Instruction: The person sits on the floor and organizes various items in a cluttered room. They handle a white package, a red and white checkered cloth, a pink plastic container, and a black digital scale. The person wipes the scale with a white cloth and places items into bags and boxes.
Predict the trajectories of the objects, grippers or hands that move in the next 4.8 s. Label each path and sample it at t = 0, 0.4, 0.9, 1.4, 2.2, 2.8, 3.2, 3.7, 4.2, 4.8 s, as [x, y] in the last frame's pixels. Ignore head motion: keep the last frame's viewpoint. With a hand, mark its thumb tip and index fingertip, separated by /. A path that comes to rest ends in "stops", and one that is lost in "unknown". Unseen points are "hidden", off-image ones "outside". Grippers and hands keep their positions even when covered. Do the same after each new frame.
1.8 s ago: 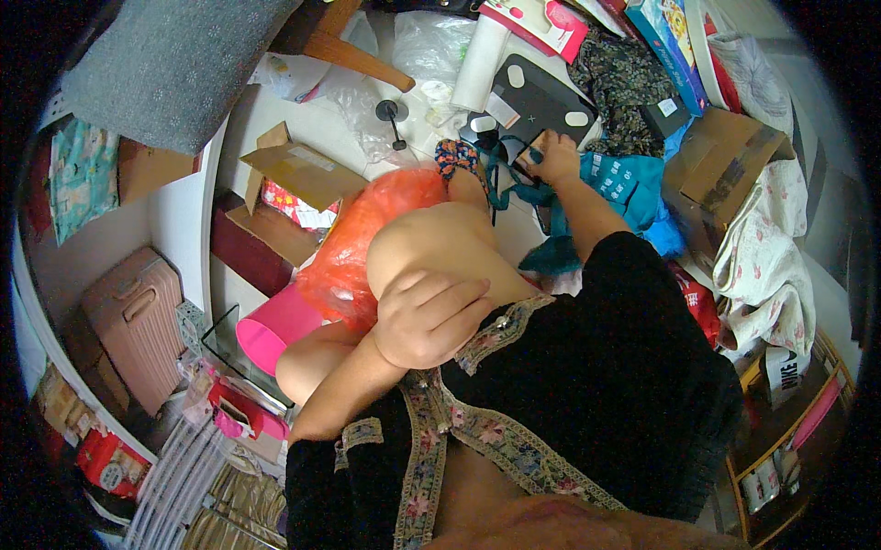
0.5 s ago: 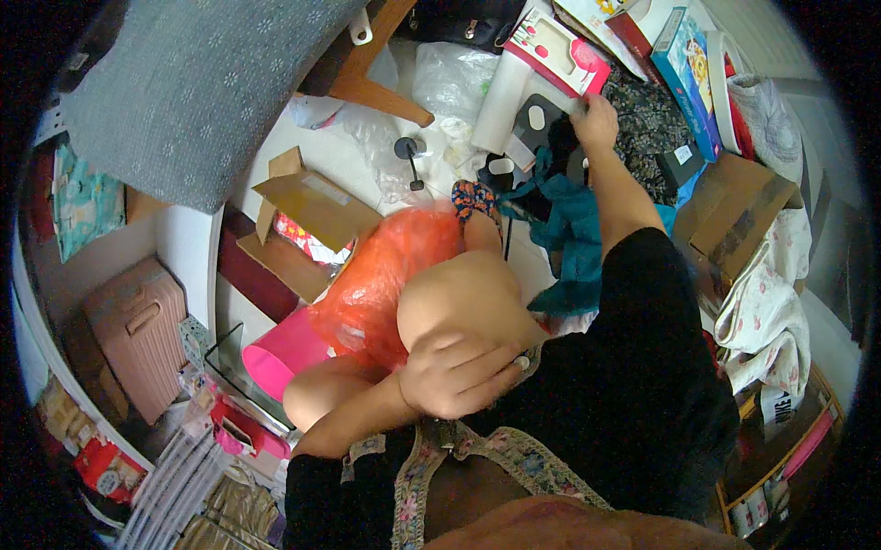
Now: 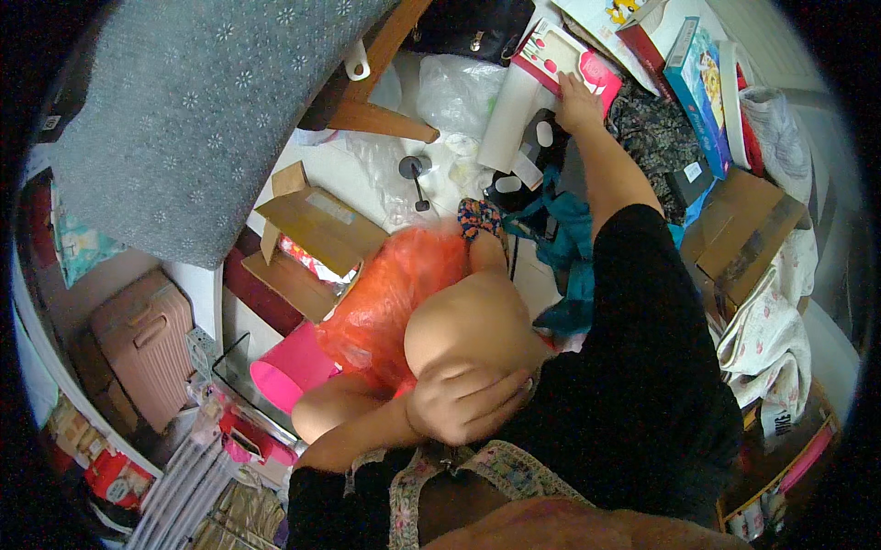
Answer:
black digital scale: [541, 151] [541, 151] [541, 151] [541, 151] [541, 151] [541, 151] [541, 151] [541, 151] [538, 199] [544, 218]
teal cloth bag: [569, 241] [569, 241] [569, 241] [569, 241] [569, 241] [608, 249] [614, 251] [629, 259] [625, 268] [625, 268]
pink and white package: [567, 69] [585, 72] stops
white roll: [508, 120] [504, 120] [528, 98] [553, 164] stops
clear plastic bag: [458, 94] [458, 94] [458, 94] [458, 94] [526, 95] [575, 137] stops
left hand: [489, 411]/[512, 393] [499, 403]/[524, 373] [488, 408]/[516, 375] [475, 416]/[513, 378] [478, 427]/[518, 389] [478, 428]/[520, 393] [478, 431]/[520, 395] [480, 429]/[519, 399] [475, 430]/[512, 402] [486, 427]/[503, 425]
right hand: [561, 110]/[563, 75] [506, 124]/[543, 102] [515, 122]/[559, 100] [492, 131]/[487, 97] [577, 120]/[578, 117] [522, 232]/[520, 216] [531, 224]/[525, 213] [571, 243]/[581, 230] [571, 220]/[589, 225] [581, 209]/[580, 209]

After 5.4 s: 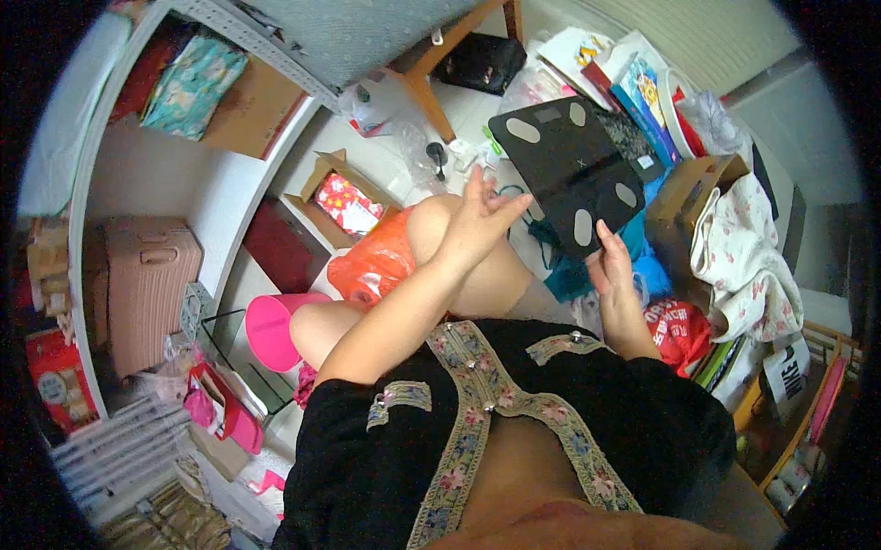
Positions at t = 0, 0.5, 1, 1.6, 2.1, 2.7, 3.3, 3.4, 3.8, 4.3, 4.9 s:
black digital scale: [569, 168] [476, 168] [293, 227] [296, 212] [291, 194] [285, 219] [285, 230] [284, 237] [272, 243] [267, 250] [271, 241]
white cloth: [468, 154] [468, 154] [468, 154] [472, 159] [297, 227] [274, 239] [259, 239] [258, 207] [283, 245] [280, 203] [256, 253]
left hand: [523, 194]/[498, 166] [416, 178]/[424, 166] [248, 290]/[259, 269] [267, 271]/[275, 260] [275, 250]/[290, 225] [265, 267]/[268, 243] [265, 270]/[277, 251] [265, 270]/[279, 251] [256, 278]/[264, 255] [250, 284]/[257, 261] [254, 286]/[260, 264]
right hand: [600, 223]/[594, 211] [624, 212]/[630, 213] [487, 172]/[485, 162] [476, 167]/[477, 154] [336, 259]/[315, 253] [276, 262]/[253, 252] [257, 257]/[231, 246] [241, 218]/[229, 200] [289, 266]/[272, 246] [275, 233]/[266, 212] [268, 271]/[258, 263]

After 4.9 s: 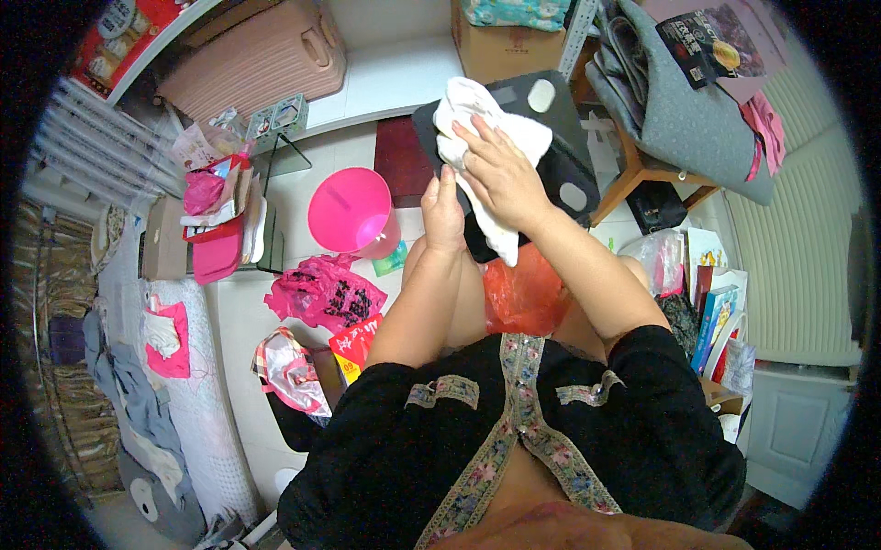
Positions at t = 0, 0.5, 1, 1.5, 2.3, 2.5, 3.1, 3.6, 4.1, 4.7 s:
black digital scale: [509, 158] [518, 164] [519, 169] [489, 157] [538, 160] [558, 158] [575, 178] [568, 178] [535, 168] [505, 150]
white cloth: [485, 148] [482, 135] [479, 134] [513, 144] [597, 216] [603, 211] [617, 220] [608, 220] [576, 205] [547, 188]
dark red flat box: [402, 159] [402, 159] [402, 159] [402, 159] [402, 159] [402, 159] [408, 158] [413, 161] [454, 155] [436, 152]
left hand: [444, 164]/[464, 157] [452, 164]/[471, 165] [455, 166]/[472, 171] [433, 162]/[453, 168] [469, 140]/[487, 146] [454, 140]/[456, 146] [409, 177]/[368, 177] [415, 187]/[382, 176] [448, 190]/[416, 170] [459, 202]/[462, 187]
right hand: [477, 170]/[476, 156] [465, 136]/[465, 126] [466, 155]/[467, 144] [490, 161]/[498, 147] [595, 180]/[592, 177] [611, 181]/[610, 180] [625, 195]/[634, 195] [618, 188]/[632, 196] [585, 175]/[591, 178] [560, 161]/[559, 164]

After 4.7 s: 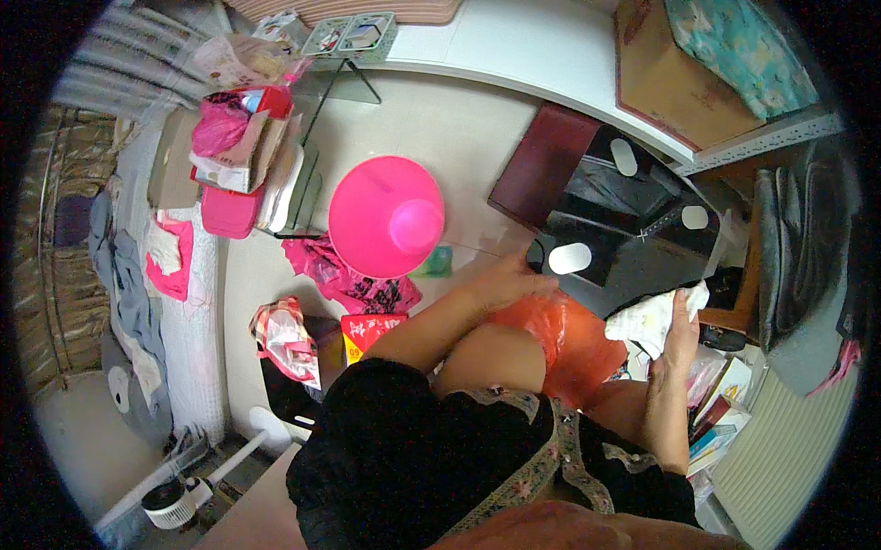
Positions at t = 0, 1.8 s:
black digital scale: [630, 228] [248, 266]
white cloth: [652, 318] [542, 258]
left hand: [551, 282]/[562, 253] [248, 286]/[250, 285]
right hand: [682, 290]/[677, 284] [546, 225]/[553, 213]

